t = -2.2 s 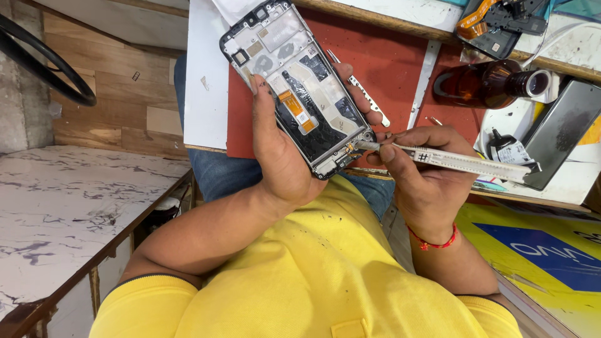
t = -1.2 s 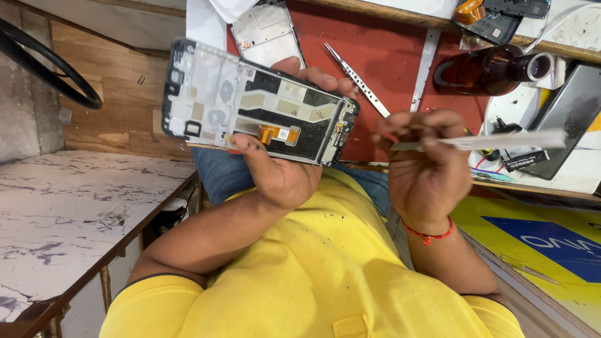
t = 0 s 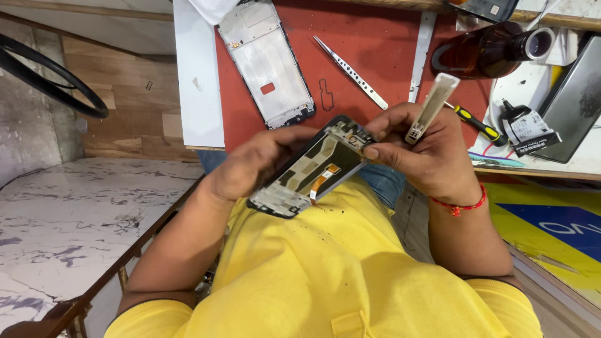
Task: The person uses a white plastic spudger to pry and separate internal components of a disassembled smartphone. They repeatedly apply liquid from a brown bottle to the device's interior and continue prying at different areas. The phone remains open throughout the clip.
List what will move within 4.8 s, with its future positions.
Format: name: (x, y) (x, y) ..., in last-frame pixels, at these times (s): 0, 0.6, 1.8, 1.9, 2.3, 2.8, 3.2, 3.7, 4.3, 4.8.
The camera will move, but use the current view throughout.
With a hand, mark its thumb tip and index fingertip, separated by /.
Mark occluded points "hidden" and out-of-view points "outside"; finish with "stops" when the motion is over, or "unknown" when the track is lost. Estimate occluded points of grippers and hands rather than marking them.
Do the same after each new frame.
disassembled smartphone frame with orange flex cable: (312, 169) (318, 162) (313, 172) (313, 171) (313, 171) (315, 172) (323, 170) (326, 174) (328, 170) (326, 169)
white plastic pry tool with blade: (430, 110) (484, 90) (446, 125) (444, 128) (441, 127) (443, 127) (477, 136) (413, 151) (414, 143) (406, 140)
left hand: (282, 151)/(328, 138) (314, 142)/(342, 129) (309, 148)/(338, 135) (310, 147)/(339, 135) (310, 147)/(339, 136) (313, 152)/(338, 138) (322, 161)/(341, 133) (332, 168)/(344, 128) stops
right hand: (371, 152)/(372, 132) (478, 93)/(432, 112) (382, 123)/(405, 116) (380, 124)/(403, 119) (376, 123)/(400, 118) (388, 126)/(408, 115) (405, 136)/(397, 127) (352, 145)/(353, 134) (355, 137)/(357, 133) (352, 136)/(352, 132)

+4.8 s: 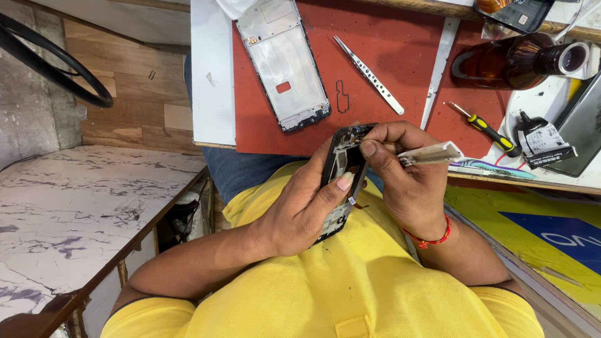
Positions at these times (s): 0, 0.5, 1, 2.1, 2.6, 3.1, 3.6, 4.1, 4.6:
disassembled smartphone frame with orange flex cable: (342, 180) (341, 178) (340, 180) (314, 176) (314, 191) (319, 189) (327, 189) (330, 181) (327, 174)
white plastic pry tool with blade: (424, 155) (419, 155) (433, 153) (465, 141) (442, 202) (418, 208) (399, 206) (413, 201) (450, 202)
left hand: (348, 176)/(358, 136) (346, 175)/(352, 129) (345, 176)/(358, 136) (324, 166)/(350, 143) (333, 182)/(336, 179) (342, 180)/(344, 178) (352, 179)/(348, 176) (355, 171)/(358, 163) (348, 162)/(360, 155)
right hand: (369, 147)/(369, 143) (367, 146)/(366, 142) (369, 153)/(374, 138) (415, 149)/(419, 137) (393, 163)/(388, 154) (386, 164)/(382, 156) (393, 167)/(395, 157) (397, 168)/(407, 155) (426, 152)/(436, 151)

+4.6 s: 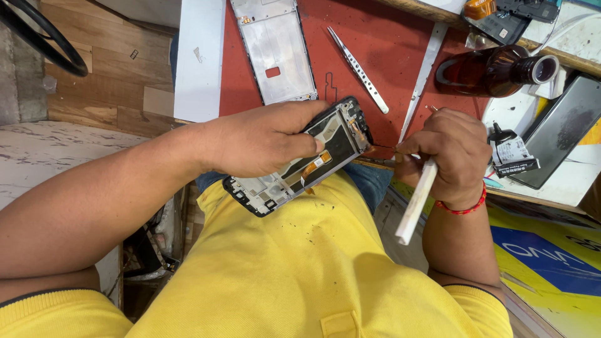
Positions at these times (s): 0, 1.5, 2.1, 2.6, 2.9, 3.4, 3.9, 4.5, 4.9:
disassembled smartphone frame with orange flex cable: (300, 158) (281, 150) (284, 150) (288, 149) (292, 150) (292, 152) (298, 175) (306, 122) (245, 116)
white plastic pry tool with blade: (419, 195) (391, 168) (384, 157) (397, 153) (405, 145) (432, 140) (421, 177) (447, 140) (395, 151)
left hand: (322, 146)/(336, 142) (288, 138)/(311, 129) (290, 139)/(313, 125) (295, 137)/(318, 127) (299, 136)/(326, 122) (299, 140)/(321, 131) (312, 169)/(329, 155) (160, 67)/(306, 86) (163, 151)/(259, 56)
right hand: (400, 145)/(409, 143) (382, 151)/(397, 147) (378, 159)/(394, 133) (364, 169)/(396, 133) (375, 160)/(403, 129) (415, 141)/(421, 128) (381, 173)/(368, 158) (389, 151)/(375, 146) (340, 160)/(329, 154)

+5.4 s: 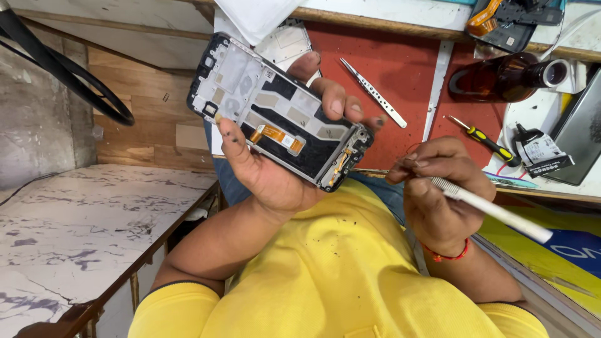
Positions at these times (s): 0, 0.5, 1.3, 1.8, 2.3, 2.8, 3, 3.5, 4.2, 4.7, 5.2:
disassembled smartphone frame with orange flex cable: (280, 113) (287, 112) (298, 105) (299, 104) (278, 111) (265, 109) (263, 108) (258, 111) (257, 108) (257, 110) (251, 100)
white plastic pry tool with blade: (479, 203) (408, 213) (557, 116) (508, 203) (460, 204) (444, 208) (444, 208) (442, 209) (436, 210) (438, 212) (551, 177)
brown bottle: (502, 77) (502, 77) (502, 77) (475, 135) (476, 112) (463, 112) (464, 110) (466, 109) (458, 108) (459, 110) (455, 129)
left hand: (217, 130)/(311, 78) (232, 116)/(315, 84) (255, 99)/(339, 91) (252, 104)/(337, 83) (238, 134)/(328, 86) (231, 134)/(320, 85) (230, 131)/(316, 88) (227, 129)/(312, 94) (229, 124)/(310, 94) (228, 122)/(310, 93) (195, 95)/(285, 82)
right hand: (426, 184)/(420, 173) (368, 181)/(394, 187) (472, 97)/(532, 81) (448, 145)/(509, 116) (455, 118)/(487, 109) (444, 112)/(467, 116) (441, 116)/(472, 115) (451, 113)/(475, 115) (451, 113)/(472, 110) (451, 119)/(474, 115) (429, 146)/(495, 112)

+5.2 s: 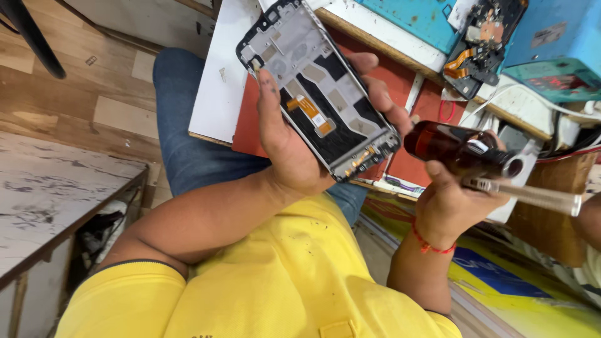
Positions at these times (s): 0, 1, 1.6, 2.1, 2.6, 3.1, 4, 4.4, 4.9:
disassembled smartphone frame with orange flex cable: (317, 88) (286, 74) (326, 78) (333, 83) (339, 88) (335, 85) (327, 91) (325, 95) (325, 99)
white plastic pry tool with blade: (521, 193) (500, 157) (499, 157) (509, 195) (466, 205) (431, 208) (400, 210) (396, 213) (398, 218)
brown bottle: (460, 150) (466, 125) (474, 123) stops
left hand: (254, 69)/(359, 80) (246, 63)/(328, 59) (286, 63)/(364, 65) (297, 72)/(376, 72) (287, 71)/(375, 83) (275, 79)/(367, 75) (271, 100)/(361, 81) (270, 108)/(359, 84) (271, 115)/(360, 85)
right hand: (433, 160)/(484, 143) (441, 130)/(475, 123) (446, 132)/(480, 124) (478, 157)/(518, 153) (462, 210)/(428, 183) (392, 177)/(411, 173) (368, 172)/(389, 174) (367, 170)/(390, 171) (364, 178)/(389, 177)

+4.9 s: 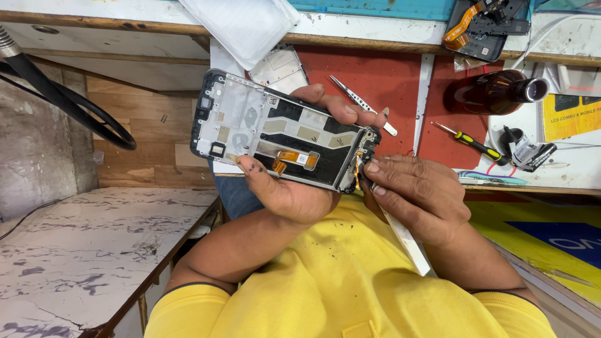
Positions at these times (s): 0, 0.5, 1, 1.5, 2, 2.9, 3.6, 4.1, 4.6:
white plastic pry tool with blade: (397, 225) (398, 226) (400, 227) (395, 227) (393, 224) (395, 219) (391, 220) (386, 219) (380, 214)
left hand: (236, 162)/(319, 108) (238, 168)/(320, 111) (238, 170)/(318, 113) (243, 170)/(320, 117) (245, 172)/(320, 118) (239, 170)/(313, 116) (238, 174)/(311, 119) (235, 178)/(303, 119) (234, 165)/(303, 114)

